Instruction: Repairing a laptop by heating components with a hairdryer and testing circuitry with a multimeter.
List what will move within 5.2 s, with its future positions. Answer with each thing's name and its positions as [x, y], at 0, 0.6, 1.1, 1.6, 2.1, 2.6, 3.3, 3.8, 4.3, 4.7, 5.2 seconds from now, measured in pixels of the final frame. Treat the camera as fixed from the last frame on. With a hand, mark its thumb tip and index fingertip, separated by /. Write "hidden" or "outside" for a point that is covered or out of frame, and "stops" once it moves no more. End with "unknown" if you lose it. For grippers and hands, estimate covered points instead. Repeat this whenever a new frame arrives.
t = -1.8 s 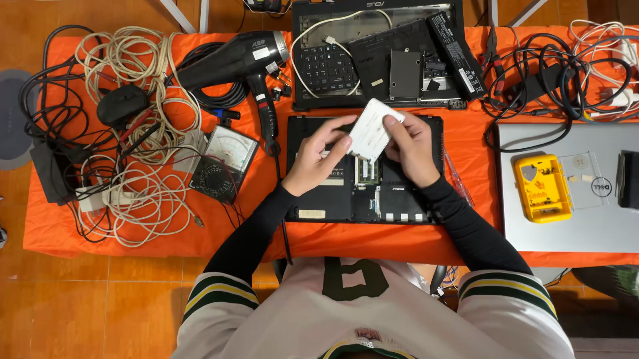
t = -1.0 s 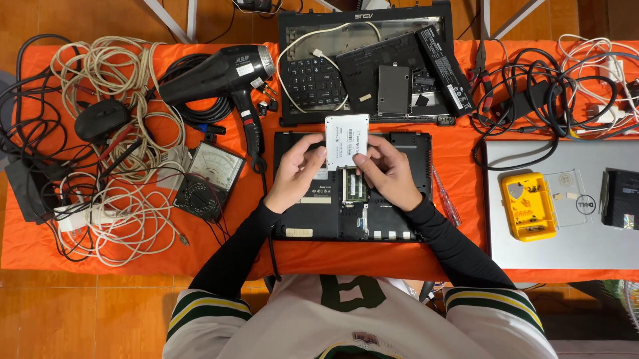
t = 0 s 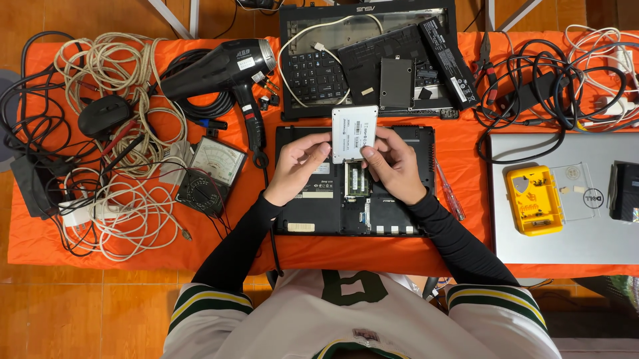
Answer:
left hand: [327, 149]/[335, 135] [329, 153]/[338, 141] [330, 154]/[335, 149] [330, 155]/[336, 150] [330, 155]/[335, 150] [330, 154]/[335, 150] [330, 155]/[336, 150] [330, 155]/[335, 149] [330, 155]/[335, 149] [329, 155]/[336, 149] [331, 157]/[338, 141]

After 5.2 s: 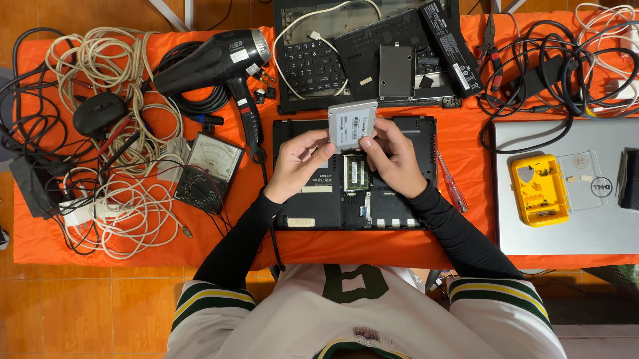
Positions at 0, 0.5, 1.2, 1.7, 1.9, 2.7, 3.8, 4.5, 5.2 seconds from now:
left hand: [330, 149]/[337, 133] [329, 147]/[337, 135] [332, 153]/[340, 135] [334, 155]/[341, 134] [334, 155]/[341, 135] [332, 152]/[341, 135] [330, 147]/[341, 134] [327, 143]/[336, 134] [331, 140]/[329, 116]
right hand: [365, 142]/[364, 118] [362, 144]/[357, 135] [366, 141]/[359, 134] [365, 142]/[359, 135] [365, 142]/[358, 135] [366, 142]/[359, 135] [366, 142]/[359, 135] [364, 143]/[358, 138] [362, 140]/[361, 125]

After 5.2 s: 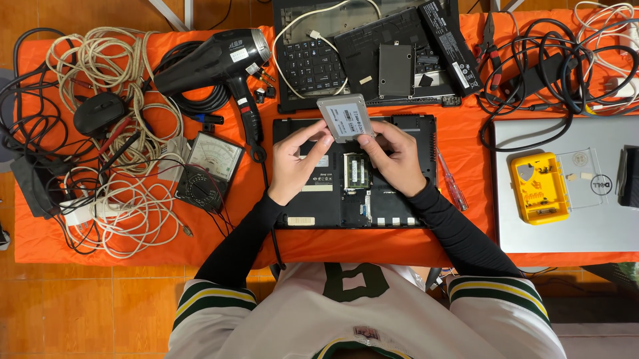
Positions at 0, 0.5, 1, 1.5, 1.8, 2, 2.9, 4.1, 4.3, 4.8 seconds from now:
silver 2.5-inch SSD: [345, 118] [331, 134] [331, 135] [311, 126] [299, 122] [300, 121] [285, 116] [309, 63] stops
left hand: [329, 141]/[327, 118] [336, 156]/[331, 119] [341, 162]/[332, 116] [325, 148]/[311, 103] [296, 140]/[302, 99] [289, 133]/[307, 101] [278, 120]/[282, 95] [312, 73]/[314, 50] [308, 75]/[308, 46] [307, 81]/[310, 51]
right hand: [361, 140]/[360, 126] [345, 164]/[343, 139] [349, 163]/[344, 137] [348, 162]/[345, 134] [349, 159]/[346, 135] [351, 156]/[348, 134] [347, 137]/[340, 122] [351, 112]/[341, 100] [351, 102]/[341, 93] [354, 91]/[346, 84]

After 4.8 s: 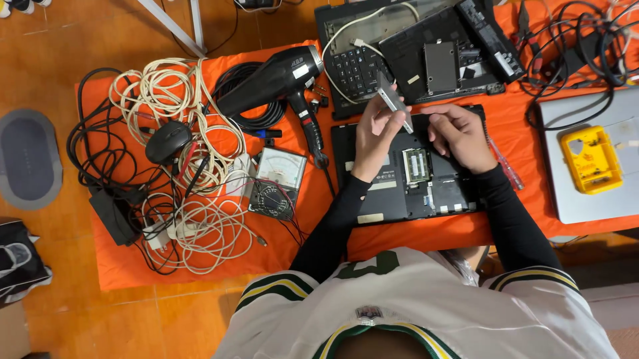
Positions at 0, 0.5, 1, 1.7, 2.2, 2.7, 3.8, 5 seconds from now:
silver 2.5-inch SSD: [393, 102] [402, 98] [401, 99] [400, 98] [400, 97] [399, 98] [400, 100] [403, 92]
left hand: [402, 117]/[393, 88] [416, 118]/[394, 82] [411, 117]/[391, 80] [407, 109]/[376, 66] [407, 109]/[382, 68] [405, 110]/[381, 70] [406, 112]/[383, 72] [396, 105]/[378, 73]
right hand: [435, 118]/[424, 113] [427, 112]/[424, 82] [415, 111]/[413, 89] [412, 111]/[412, 92] [413, 111]/[413, 92] [412, 112]/[411, 93] [412, 114]/[411, 96] [413, 109]/[413, 100]

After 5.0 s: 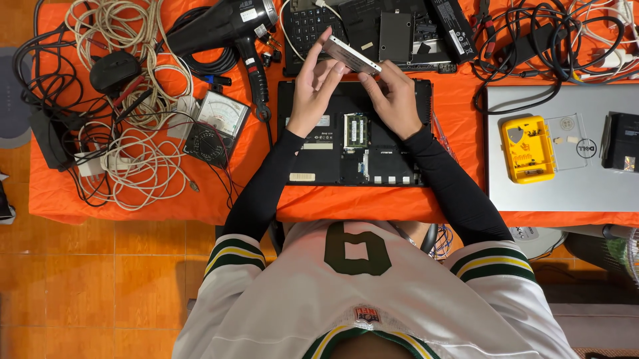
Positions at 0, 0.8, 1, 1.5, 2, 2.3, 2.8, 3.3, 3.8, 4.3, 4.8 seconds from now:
silver 2.5-inch SSD: [351, 56] [353, 54] [354, 56] [368, 55] [369, 55] [369, 55] [368, 56] [365, 62] [357, 66] [355, 64] [362, 69]
left hand: [341, 68]/[328, 30] [336, 64]/[333, 42] [330, 61]/[337, 46] [346, 73]/[350, 67] [350, 77]/[336, 37] [356, 84]/[337, 37] [356, 85]/[337, 39] [356, 87]/[343, 44] [356, 91]/[342, 46] [360, 93]/[341, 47] [365, 101]/[353, 55]
right hand: [361, 76]/[363, 67] [366, 74]/[365, 67] [367, 75]/[366, 70] [389, 64]/[385, 53] [391, 60]/[389, 41] [391, 60]/[390, 39] [391, 61]/[390, 39] [385, 69]/[384, 49] [371, 78]/[375, 53] [366, 80]/[370, 67] [368, 84]/[372, 55]

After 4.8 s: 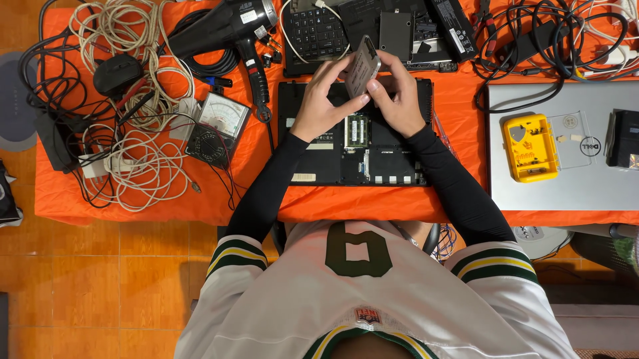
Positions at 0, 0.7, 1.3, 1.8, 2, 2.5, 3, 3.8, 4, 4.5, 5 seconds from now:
right hand: [369, 83]/[373, 54] [374, 84]/[363, 54] [370, 82]/[363, 58] [372, 83]/[361, 53] [374, 82]/[360, 68] [373, 77]/[364, 80] [367, 83]/[373, 84] [366, 87]/[365, 85] [367, 87]/[368, 82] [364, 91]/[369, 82] [353, 102]/[357, 60]

